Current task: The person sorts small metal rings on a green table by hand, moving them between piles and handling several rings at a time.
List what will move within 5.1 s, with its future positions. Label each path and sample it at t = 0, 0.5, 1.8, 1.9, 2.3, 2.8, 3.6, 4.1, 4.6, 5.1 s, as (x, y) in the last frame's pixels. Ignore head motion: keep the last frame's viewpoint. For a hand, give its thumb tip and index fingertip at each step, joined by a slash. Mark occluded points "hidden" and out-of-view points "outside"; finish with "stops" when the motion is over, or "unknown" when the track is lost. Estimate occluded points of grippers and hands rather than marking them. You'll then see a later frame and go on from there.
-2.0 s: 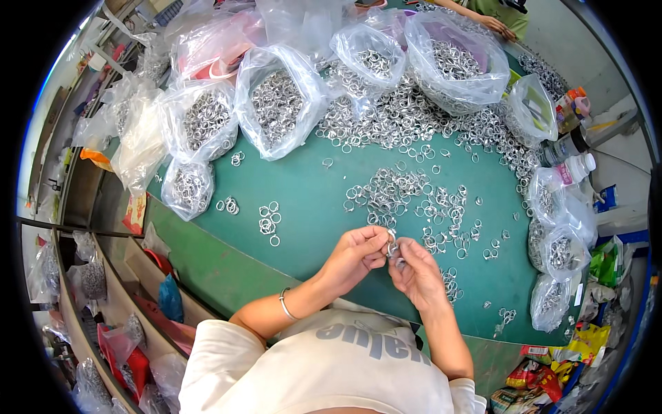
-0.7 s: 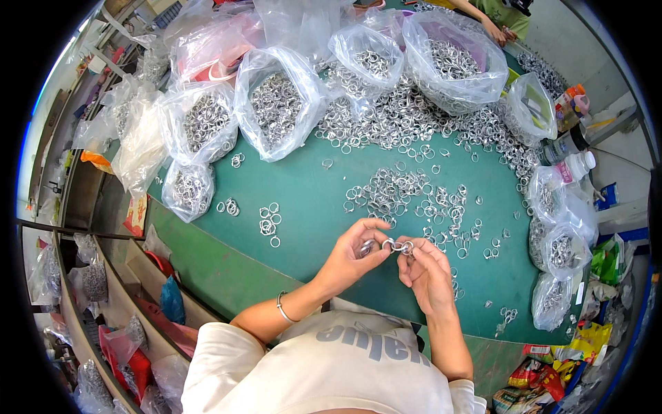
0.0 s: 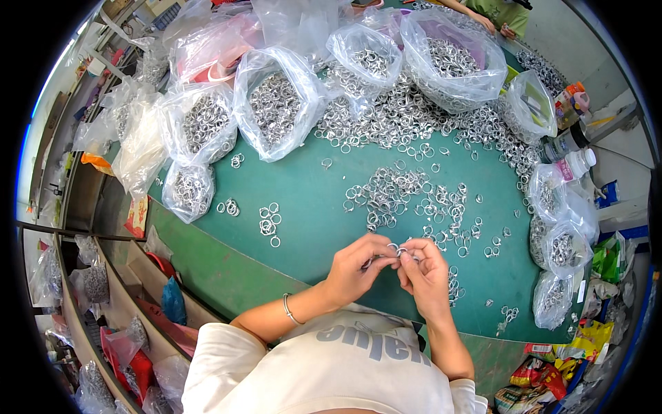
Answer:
small bunch of silver rings: (370, 261) (366, 244) (380, 256) (380, 255) (380, 245) (380, 234) (380, 261) (400, 269) (395, 267) (366, 261)
silver metal ring: (401, 252) (407, 250) (405, 257) (404, 257) (406, 260) (415, 242) (429, 242) (428, 273) hidden hidden
left hand: (390, 259)/(392, 252) (383, 243)/(386, 241) (401, 270)/(402, 254) (398, 269)/(400, 254) (397, 258)/(399, 252) (390, 234)/(397, 238) (383, 241)/(399, 254) (397, 240)/(418, 256) (393, 245)/(407, 249) (365, 250)/(376, 240)
right hand: (402, 255)/(400, 246) (410, 247)/(404, 245) (406, 257)/(405, 260) (406, 257)/(406, 259) (410, 262)/(411, 262) (419, 244)/(419, 241) (436, 259)/(430, 246) (420, 276)/(425, 263) (480, 301)/(492, 293) (437, 286)/(444, 274)

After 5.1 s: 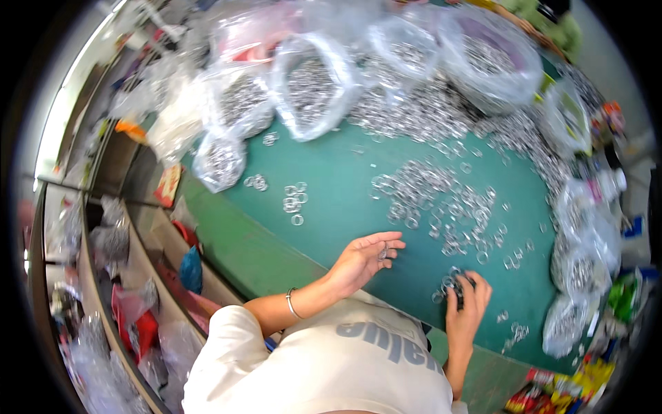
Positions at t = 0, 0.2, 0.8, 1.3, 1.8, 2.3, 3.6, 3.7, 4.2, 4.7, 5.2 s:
small bunch of silver rings: (382, 252) (359, 239) (296, 204) (257, 182) stops
left hand: (383, 242)/(396, 233) (314, 216)/(325, 209) (265, 183)/(261, 173) (408, 227)/(422, 189) (396, 185)/(404, 172) (394, 186)/(415, 167) (314, 209)/(320, 194) (335, 217)/(343, 203) (447, 278)/(457, 272) (445, 228)/(462, 223) (460, 237)/(481, 226)
right hand: (451, 291)/(460, 279) (459, 288)/(465, 278) (469, 284)/(480, 271) (437, 223)/(443, 205) (475, 196)/(475, 179) (421, 242)/(425, 227) (452, 212)/(456, 194) (475, 214)/(476, 198) (462, 284)/(468, 274) (522, 286)/(534, 280) (508, 257)/(518, 242)

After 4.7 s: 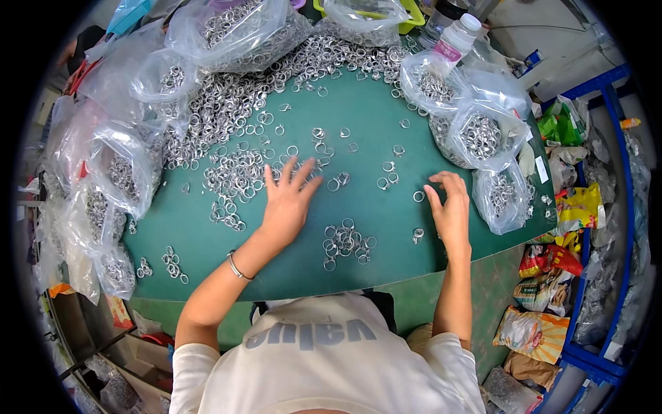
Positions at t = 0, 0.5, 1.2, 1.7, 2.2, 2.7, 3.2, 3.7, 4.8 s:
left hand: (305, 192)/(317, 177) (320, 193)/(332, 169) (318, 207)/(330, 174) (329, 214)/(340, 195) (330, 165)/(327, 137) (326, 185)/(330, 164) (320, 186)/(325, 164) (322, 194)/(319, 178) (317, 199)/(325, 188)
right hand: (424, 192)/(434, 178) (388, 176)/(389, 155) (367, 216)/(361, 202) (372, 182)/(368, 167) (349, 144)/(349, 120) (347, 172)/(342, 153) (369, 165)/(367, 162) (341, 185)/(333, 166) (372, 191)/(367, 181)

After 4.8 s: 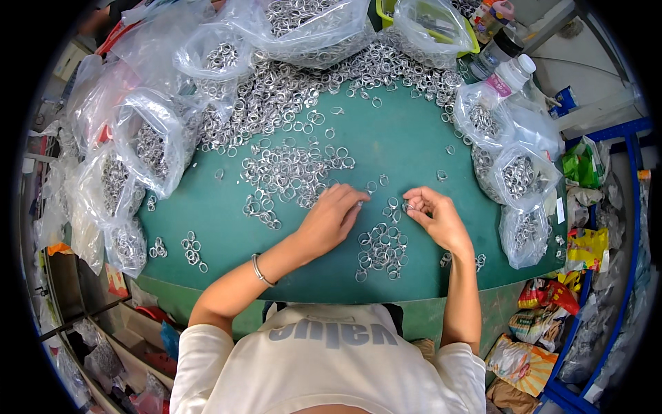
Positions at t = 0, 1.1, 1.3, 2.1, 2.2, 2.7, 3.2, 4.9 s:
silver metal ring: (362, 199) (372, 223) (369, 225) (356, 225) (352, 226) (346, 222) (347, 228) (199, 255)
silver metal ring: (408, 206) (393, 218) (400, 211) (387, 212) (387, 216) hidden hidden hidden
silver metal ring: hidden hidden hidden hidden hidden (361, 201) (382, 220) hidden
left hand: (356, 209)/(367, 200) (369, 219)/(379, 215) (367, 223)/(376, 217) (350, 223)/(359, 219) (347, 224)/(355, 221) (339, 226)/(346, 223) (347, 236)/(350, 231) (218, 258)/(200, 251)
right hand: (409, 209)/(406, 198) (394, 212)/(387, 211) (408, 203)/(403, 201) (388, 213)/(381, 205) (385, 205)/(381, 196) (367, 202)/(363, 196) (380, 217)/(371, 208) (360, 242)/(354, 230)

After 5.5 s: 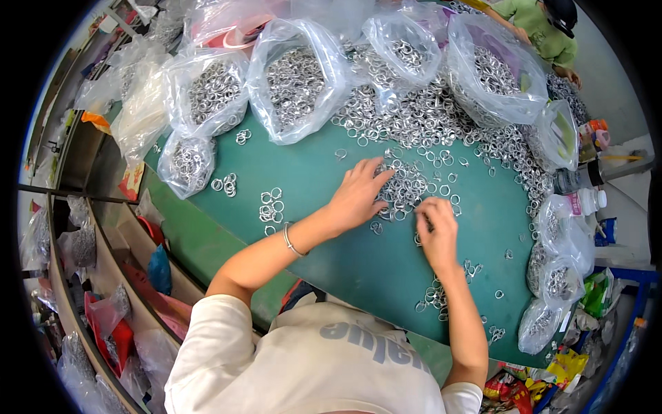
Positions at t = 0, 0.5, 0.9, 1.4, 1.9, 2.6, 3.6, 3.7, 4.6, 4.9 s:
loose heap of silver rings: (403, 186) (410, 194) (399, 186) (402, 186) (394, 173) hidden hidden hidden hidden hidden
handful of silver rings: hidden (431, 207) (483, 211) hidden hidden (457, 211) stops
silver metal ring: hidden hidden hidden hidden hidden hidden (424, 168) (434, 178) (428, 191) (439, 195)
silver metal ring: hidden hidden hidden hidden hidden hidden hidden (410, 165) (230, 190) (245, 174)
left hand: (382, 205)/(395, 173) (386, 218)/(400, 198) (385, 161)/(392, 156) (381, 176)/(400, 152) (392, 202)/(401, 188) (394, 203)/(408, 196) (410, 162)/(409, 158) (405, 168)/(405, 164) (235, 194)/(229, 184) (250, 178)/(244, 169)
right hand: (420, 216)/(418, 210) (415, 226)/(419, 204) (491, 198)/(482, 194) (450, 221)/(454, 211) (448, 192)/(453, 180) (459, 216)/(457, 210) (423, 170)/(425, 163) (434, 182)/(435, 174) (432, 189)/(434, 185) (442, 196)/(442, 189)

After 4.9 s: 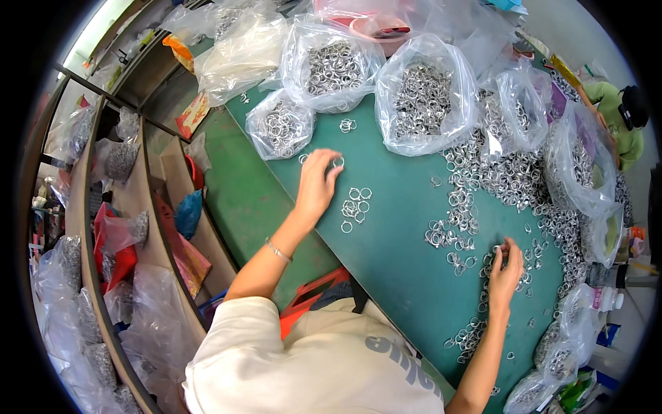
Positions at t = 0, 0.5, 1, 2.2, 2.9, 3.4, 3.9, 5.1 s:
silver metal ring: (498, 249) (483, 269) hidden hidden hidden hidden hidden hidden
silver metal ring: (337, 161) (342, 131) stops
left hand: (338, 168)/(337, 156) (374, 181)/(378, 159) (436, 245)/(455, 225) (444, 237)/(465, 226) (357, 140)/(360, 131) (447, 214)/(465, 187) (451, 194)/(459, 188) (423, 226)/(435, 212)
right hand: (499, 251)/(502, 245) (485, 270)/(486, 264) (456, 263)/(466, 247) (475, 260)/(478, 257) (450, 224)/(460, 203) (477, 236)/(489, 212) (488, 242)/(491, 239) (440, 260)/(445, 254)

